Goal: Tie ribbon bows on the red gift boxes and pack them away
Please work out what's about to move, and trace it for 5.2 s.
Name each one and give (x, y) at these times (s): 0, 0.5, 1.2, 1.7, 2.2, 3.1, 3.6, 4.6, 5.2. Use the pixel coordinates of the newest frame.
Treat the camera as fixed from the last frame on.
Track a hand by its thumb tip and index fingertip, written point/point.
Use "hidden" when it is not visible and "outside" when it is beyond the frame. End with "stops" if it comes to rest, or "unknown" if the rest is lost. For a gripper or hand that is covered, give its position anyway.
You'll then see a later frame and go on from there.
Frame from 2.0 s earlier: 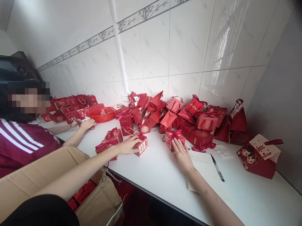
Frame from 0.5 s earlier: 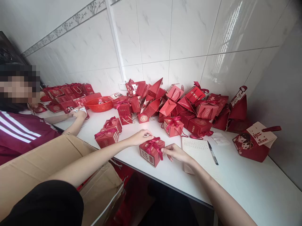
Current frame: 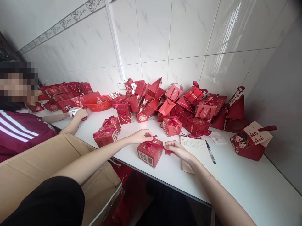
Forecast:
red gift box with ribbon and cream label: (150, 153) (160, 149) (160, 150) (158, 151) (159, 152) (164, 163) stops
left hand: (154, 140)/(153, 138) (148, 126)/(145, 129) (149, 108)/(145, 107) (153, 104)/(149, 107) unknown
right hand: (163, 147)/(168, 152) (177, 137)/(182, 142) (194, 115)/(191, 119) (175, 103)/(167, 110) (160, 138)/(161, 140) (167, 153)/(165, 156) (168, 154)/(166, 155) (166, 154)/(164, 153) (164, 157)/(165, 155)

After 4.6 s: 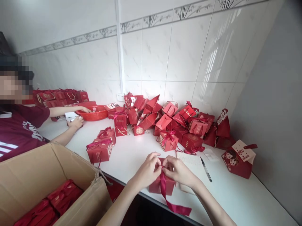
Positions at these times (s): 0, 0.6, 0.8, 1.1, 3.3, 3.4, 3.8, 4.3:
red gift box with ribbon and cream label: (162, 181) (162, 181) (162, 181) (162, 182) (157, 156) (157, 156) (154, 158) (155, 159)
left hand: (159, 166)/(160, 168) (158, 167)/(161, 167) (157, 167)/(160, 167) (159, 169)/(160, 168) (123, 142)/(123, 141) (125, 139)/(125, 140) (124, 134)/(124, 136) (133, 130)/(135, 132)
right hand: (165, 169)/(164, 169) (164, 172)/(165, 171) (163, 173)/(163, 173) (164, 175)/(168, 173) unknown

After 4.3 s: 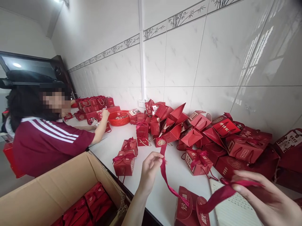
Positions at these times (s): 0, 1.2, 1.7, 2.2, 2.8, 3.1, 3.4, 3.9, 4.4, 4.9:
red gift box with ribbon and cream label: (192, 210) (190, 202) (190, 199) (197, 214) (205, 211) (207, 211) (208, 209) (204, 212) (204, 210) (197, 215)
left hand: (161, 159)/(162, 160) (181, 225)/(177, 208) (174, 215)/(168, 219) (147, 189)/(150, 192) (162, 162)/(161, 165) (165, 164)/(166, 171) (149, 153)/(157, 159) (177, 191)/(174, 197) (193, 208)/(187, 204) (180, 192)/(182, 190)
right hand: (233, 185)/(234, 178) (218, 166)/(218, 169) unknown

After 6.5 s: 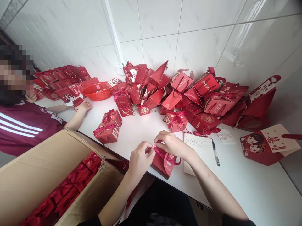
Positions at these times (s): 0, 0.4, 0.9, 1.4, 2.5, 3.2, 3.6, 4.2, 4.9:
right hand: (156, 144)/(155, 145) (158, 143)/(155, 143) (155, 147)/(155, 149) (157, 147)/(158, 151) (157, 146)/(157, 150) (174, 131)/(173, 133) (219, 144)/(220, 149) (253, 169)/(256, 176) (207, 167)/(205, 167)

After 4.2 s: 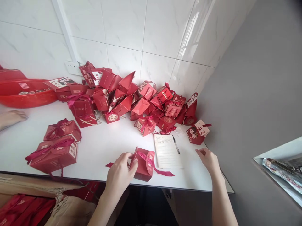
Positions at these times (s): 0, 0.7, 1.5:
left hand: (134, 159)/(132, 159) (130, 158)/(132, 162) (135, 158)/(138, 148)
right hand: (197, 150)/(198, 154) (175, 157)/(173, 158) (140, 155)/(138, 154)

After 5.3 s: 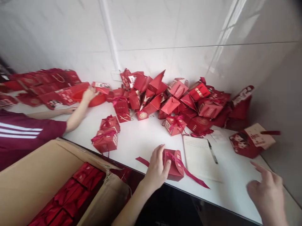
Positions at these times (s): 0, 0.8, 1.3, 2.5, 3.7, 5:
red gift box with ribbon and cream label: (172, 164) (171, 163) (173, 163) (170, 170) (169, 169) (163, 163)
left hand: (169, 160)/(165, 145) (160, 157)/(156, 165) (163, 161)/(159, 165) (146, 140)/(147, 148) (161, 123)/(160, 120) (165, 117)/(162, 120)

